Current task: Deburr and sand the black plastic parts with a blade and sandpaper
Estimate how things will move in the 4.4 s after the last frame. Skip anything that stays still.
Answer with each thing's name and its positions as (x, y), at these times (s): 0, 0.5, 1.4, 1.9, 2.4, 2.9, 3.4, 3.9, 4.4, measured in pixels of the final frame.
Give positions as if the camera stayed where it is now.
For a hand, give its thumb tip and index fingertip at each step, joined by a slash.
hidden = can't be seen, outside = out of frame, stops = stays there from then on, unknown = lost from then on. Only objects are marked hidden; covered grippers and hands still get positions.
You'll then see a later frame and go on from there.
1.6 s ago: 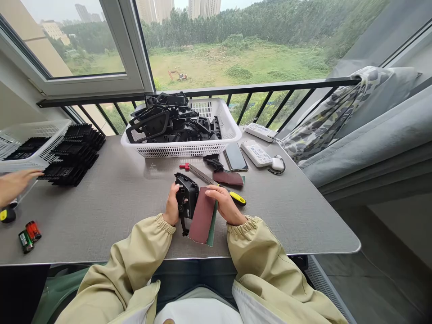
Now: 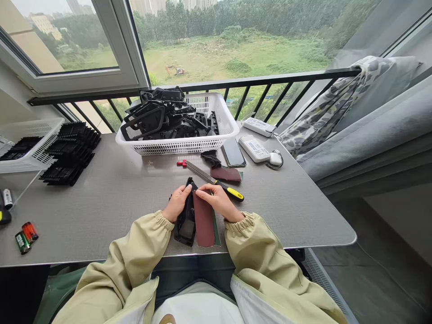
black plastic frame part: (186, 216) (186, 214) (187, 209) (187, 208) (186, 214) (188, 213) (187, 214) (182, 199) (188, 203)
maroon and green sandpaper sheet: (206, 218) (205, 216) (203, 213) (206, 221) (205, 221) (208, 217) (203, 200) (188, 180) (188, 180)
left hand: (194, 185)/(190, 193) (192, 184)/(191, 191) (184, 179)/(183, 186) (189, 184)/(183, 182) (191, 184)/(189, 185) (193, 185)/(188, 186) (195, 189)/(186, 185) (170, 176)/(176, 181) (168, 175)/(184, 180)
right hand: (196, 191)/(198, 197) (197, 189)/(198, 195) (201, 184)/(203, 190) (197, 190)/(199, 195) (195, 193)/(197, 198) (199, 189)/(200, 196) (209, 178)/(209, 182) (195, 184)/(200, 186) (192, 198)/(190, 202)

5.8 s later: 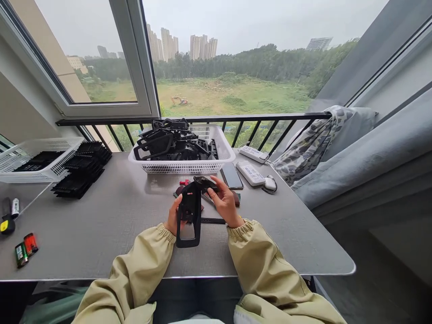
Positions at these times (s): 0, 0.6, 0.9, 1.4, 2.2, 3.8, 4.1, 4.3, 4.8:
black plastic frame part: (189, 212) (189, 214) (178, 202) (187, 209) (187, 210) (193, 220) (191, 220) stops
small black cloth: (206, 184) (202, 198) (197, 215) (200, 205) (202, 204) (202, 198) (201, 201) (198, 208) (195, 211)
left hand: (183, 193)/(193, 194) (184, 194)/(193, 194) (169, 187)/(178, 186) (184, 192)/(190, 192) (183, 191)/(193, 195) (186, 198)/(198, 198) (184, 196)/(200, 199) (182, 193)/(201, 197) (183, 190)/(198, 198)
right hand: (208, 188)/(205, 178) (201, 198)/(194, 195) (192, 217)/(185, 217) (197, 206)/(190, 204) (201, 203)/(195, 202) (201, 198)/(193, 190) (199, 199)/(192, 194) (194, 204)/(187, 202) (192, 208)/(183, 204)

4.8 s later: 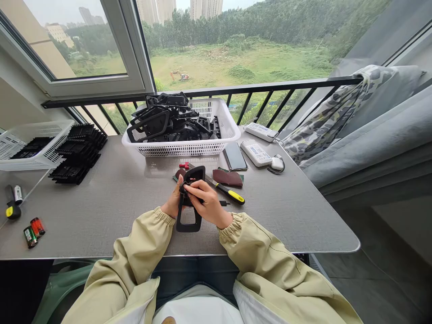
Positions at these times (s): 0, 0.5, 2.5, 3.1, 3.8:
black plastic frame part: (189, 201) (190, 205) (192, 202) (190, 198) (185, 191)
small black cloth: (194, 194) (200, 189) (204, 187) (198, 199) (199, 196)
left hand: (181, 173)/(198, 181) (189, 177)/(202, 182) (188, 177)/(197, 180) (183, 175)/(195, 179) (171, 169)/(187, 175)
right hand: (190, 192)/(181, 188) (198, 185)/(189, 183) (199, 185)/(193, 185) (190, 196)/(186, 198) (193, 195)/(188, 197)

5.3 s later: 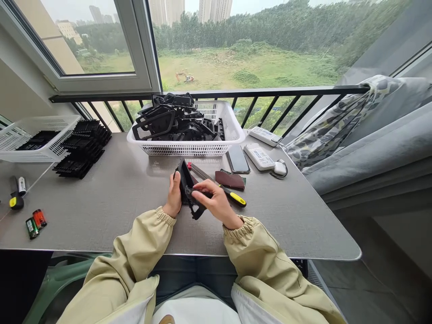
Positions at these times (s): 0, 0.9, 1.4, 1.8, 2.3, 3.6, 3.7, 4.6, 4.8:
black plastic frame part: (189, 190) (193, 198) (194, 204) (189, 196) (192, 205) (194, 200) (193, 200) (194, 171) (188, 166)
small black cloth: (203, 193) (215, 179) (214, 185) (211, 187) (209, 189) (213, 184) (213, 185) (213, 162) (208, 155)
left hand: (176, 171)/(185, 174) (195, 189)/(198, 179) (201, 198)/(203, 186) (192, 185)/(193, 178) (198, 197)/(201, 186) (196, 180)/(199, 183) (196, 180)/(198, 183) (194, 146)/(192, 152) (189, 134)/(183, 143)
right hand: (192, 192)/(193, 190) (219, 173)/(213, 171) (208, 180)/(202, 176) (206, 183)/(200, 182) (204, 186)/(198, 185) (211, 180)/(204, 179) (209, 181)/(203, 180) (212, 154)/(203, 151) (200, 156)/(194, 145)

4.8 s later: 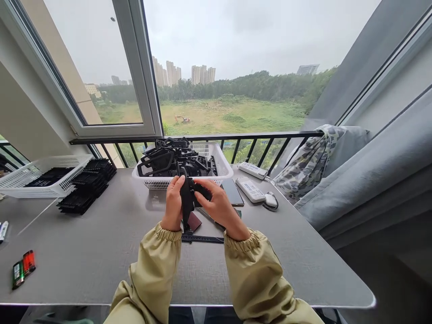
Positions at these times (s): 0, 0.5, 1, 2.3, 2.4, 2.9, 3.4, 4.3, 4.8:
black plastic frame part: (186, 200) (192, 204) (190, 203) (194, 197) (194, 197) (190, 198) (185, 197) (175, 196) (172, 195)
small black cloth: (203, 191) (203, 190) (203, 193) (212, 189) (212, 189) (211, 195) (197, 209) (205, 202) (199, 204)
left hand: (186, 174)/(182, 180) (195, 180)/(192, 187) (189, 178)/(185, 188) (179, 173)/(189, 178) (181, 175)/(191, 180) (178, 173)/(184, 179) (175, 173)/(179, 178) (159, 177)/(165, 175) (157, 180)/(161, 181)
right hand: (196, 191)/(191, 182) (200, 192)/(192, 183) (199, 197)/(189, 192) (211, 187)/(203, 181) (210, 188)/(201, 184) (205, 195)/(196, 193) (192, 208)/(181, 208) (205, 207)/(196, 208) (206, 210)/(197, 213)

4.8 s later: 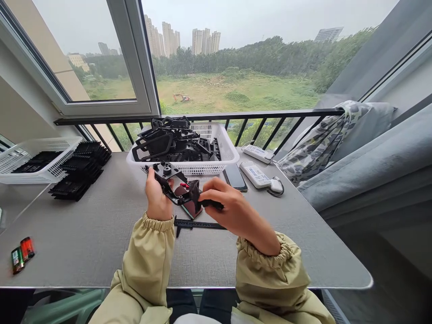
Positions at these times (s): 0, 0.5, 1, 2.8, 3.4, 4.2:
black plastic frame part: (170, 183) (170, 182) (164, 180) (169, 184) (184, 193) (179, 195)
small black cloth: (202, 197) (209, 180) (206, 186) stops
black caliper: (198, 224) (198, 224) (198, 224) hidden (200, 173) (209, 168)
left hand: (152, 167)/(157, 168) (151, 166)/(154, 167) (143, 165)/(149, 165) (151, 160)/(158, 160) (189, 167)/(191, 169) (181, 168)/(188, 172)
right hand: (209, 201)/(198, 205) (216, 186)/(206, 186) (210, 181)/(203, 179) (187, 193)/(185, 190) (198, 177)/(192, 165) (208, 175)/(205, 161)

